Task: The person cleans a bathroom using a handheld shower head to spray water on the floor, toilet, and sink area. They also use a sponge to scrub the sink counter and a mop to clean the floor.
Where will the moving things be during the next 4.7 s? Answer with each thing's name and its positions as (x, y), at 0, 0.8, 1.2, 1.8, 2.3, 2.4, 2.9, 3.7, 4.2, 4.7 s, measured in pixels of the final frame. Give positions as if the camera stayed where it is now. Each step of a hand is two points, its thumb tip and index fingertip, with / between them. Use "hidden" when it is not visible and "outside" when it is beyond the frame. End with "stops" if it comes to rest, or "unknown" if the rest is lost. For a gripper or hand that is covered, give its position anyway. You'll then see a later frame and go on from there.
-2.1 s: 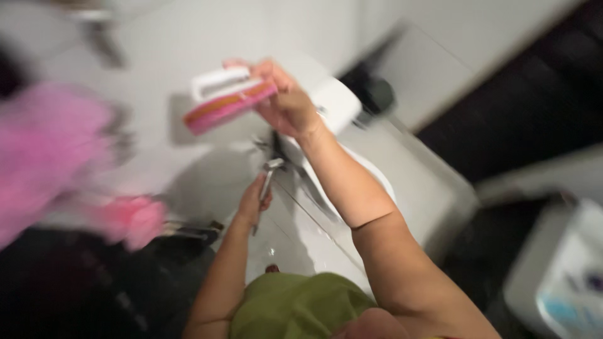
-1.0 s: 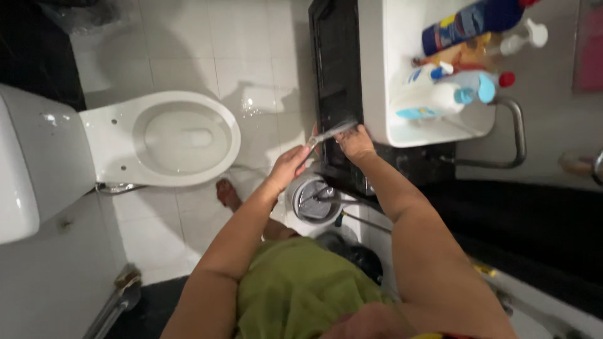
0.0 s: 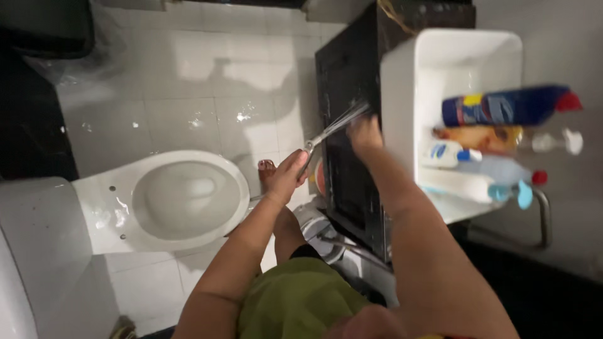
pink scrub brush with white handle: (359, 122) (348, 29) (325, 77) (323, 120) (335, 121) (341, 109) (349, 86) (345, 141) (342, 151) (354, 165)
metal handheld sprayer with hose: (307, 155) (285, 116) (283, 126) (286, 141) (282, 146) (283, 152) (290, 159) (288, 183) (281, 192) (281, 205)
left hand: (303, 152)/(310, 162) (279, 118)/(287, 130) (279, 127)/(286, 137) (282, 144)/(288, 152) (278, 146)/(286, 157) (278, 153)/(286, 164) (284, 158)/(292, 170) (282, 186)/(287, 197) (273, 196)/(279, 207) (275, 207)/(280, 218)
right hand: (355, 132)/(354, 124) (341, 43)/(342, 36) (323, 85)/(323, 80) (320, 121)/(320, 120) (334, 122)/(333, 114) (338, 119)/(335, 107) (345, 108)/(341, 93) (339, 149)/(342, 137) (338, 149)/(340, 144) (351, 176)/(350, 172)

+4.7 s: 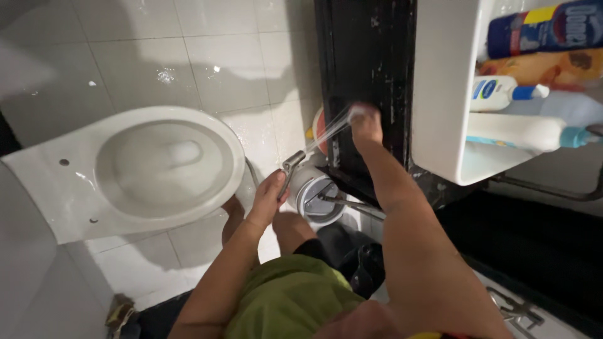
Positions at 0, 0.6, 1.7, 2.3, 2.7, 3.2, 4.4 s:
pink scrub brush with white handle: (362, 115) (353, 111) (363, 168) (333, 142) (327, 129) (330, 152) (334, 177)
metal handheld sprayer with hose: (288, 169) (296, 179) (291, 204) (283, 175) (284, 170) (295, 182) (276, 201)
left hand: (281, 173)/(288, 185) (287, 184)/(299, 192) (281, 206)/(290, 219) (276, 176)/(284, 190) (276, 170)/(286, 185) (286, 182)/(292, 196) (267, 205)/(274, 219)
right hand: (358, 128)/(357, 124) (358, 125)/(351, 105) (362, 178)/(354, 173) (333, 148)/(328, 139) (324, 141)/(320, 133) (323, 156)/(320, 150) (326, 184)/(326, 184)

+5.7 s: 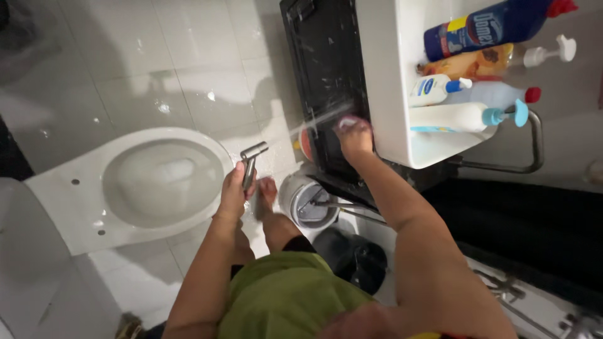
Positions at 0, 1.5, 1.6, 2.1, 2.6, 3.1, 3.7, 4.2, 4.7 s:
pink scrub brush with white handle: (351, 126) (300, 62) (302, 96) (319, 143) (340, 219) (384, 199) (385, 178) (392, 181) (409, 179)
metal handheld sprayer with hose: (251, 162) (234, 133) (235, 136) (246, 162) (299, 233) (339, 245) (354, 251) (343, 252) (357, 250)
left hand: (236, 162)/(254, 177) (226, 138)/(245, 146) (226, 139)/(245, 148) (238, 167)/(247, 177) (295, 236)/(287, 229) (337, 251)/(328, 245) (351, 258)/(345, 247) (342, 260)/(336, 245) (356, 256)/(352, 241)
right hand: (342, 131)/(335, 119) (293, 74)/(299, 71) (296, 93)/(300, 89) (310, 145)/(309, 139) (337, 216)/(350, 205) (387, 199)/(399, 198) (389, 174)/(391, 171) (393, 182)/(390, 178) (414, 175)/(404, 173)

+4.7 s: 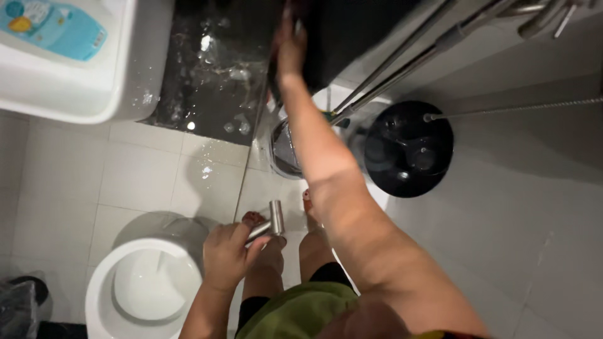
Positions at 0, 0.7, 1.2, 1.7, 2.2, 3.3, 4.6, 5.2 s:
pink scrub brush with white handle: (291, 26) (279, 75) (273, 108) (270, 104) hidden hidden outside (205, 17)
metal handheld sprayer with hose: (269, 224) (268, 197) (256, 211) (256, 204) (262, 200) (266, 213) (208, 186) (193, 214)
left hand: (270, 236)/(252, 223) (267, 210)/(252, 201) (256, 220)/(241, 217) (256, 214)/(241, 211) (262, 210)/(249, 198) (264, 225)/(250, 217) (206, 197)/(204, 192) (191, 222)/(195, 222)
right hand: (284, 16)/(278, 28) (279, 60)/(277, 56) (268, 107)/(268, 110) (265, 104)/(263, 105) (281, 37)/(276, 39) (279, 89)/(268, 89) outside (199, 40)/(214, 3)

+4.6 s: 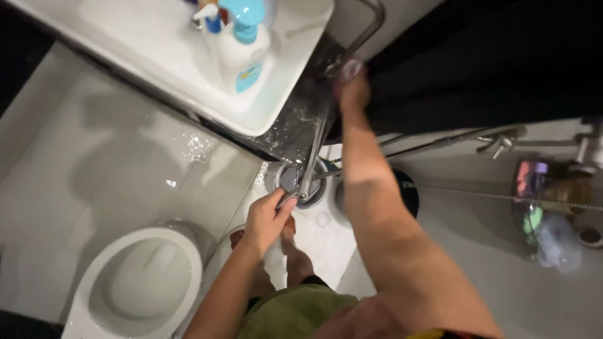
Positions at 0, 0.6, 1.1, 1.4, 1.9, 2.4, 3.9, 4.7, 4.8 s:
pink scrub brush with white handle: (350, 73) (299, 85) (345, 92) (346, 64) (351, 80) (394, 41) outside (324, 97) (296, 123)
metal handheld sprayer with hose: (295, 194) (278, 210) (319, 189) (315, 167) (325, 171) (312, 155) (313, 161) (285, 210) (280, 216)
left hand: (294, 201)/(287, 197) (280, 215)/(272, 217) (318, 199)/(308, 198) (316, 171)/(309, 177) (323, 175)/(316, 179) (306, 165)/(312, 171) (306, 170)/(311, 176) (284, 216)/(280, 218) (279, 222)/(276, 226)
right hand: (341, 77)/(357, 74) (289, 97)/(306, 79) (339, 83)/(348, 71) (343, 57)/(345, 45) (347, 68)/(351, 61) (419, 41)/(419, 29) (360, 7)/outside (315, 110)/(321, 93) (299, 125)/(305, 105)

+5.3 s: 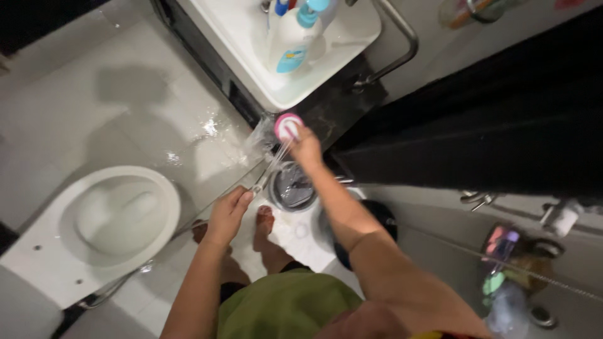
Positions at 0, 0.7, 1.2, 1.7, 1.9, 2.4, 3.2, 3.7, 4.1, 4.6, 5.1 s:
pink scrub brush with white handle: (289, 128) (346, 117) (331, 112) (327, 115) (304, 117) (237, 172) outside outside hidden hidden hidden
metal handheld sprayer with hose: (254, 189) (252, 199) (232, 204) (214, 214) (216, 223) (193, 294) outside outside outside outside outside
left hand: (250, 194)/(245, 202) (243, 205)/(240, 204) (226, 209)/(221, 207) (203, 223)/(202, 221) (205, 235)/(203, 233) (188, 308)/(204, 307) outside outside outside outside outside
right hand: (287, 134)/(299, 119) (338, 111)/(351, 109) (319, 115)/(339, 107) (315, 114)/(334, 106) (296, 123)/(314, 107) (237, 175)/(224, 163) outside outside unknown

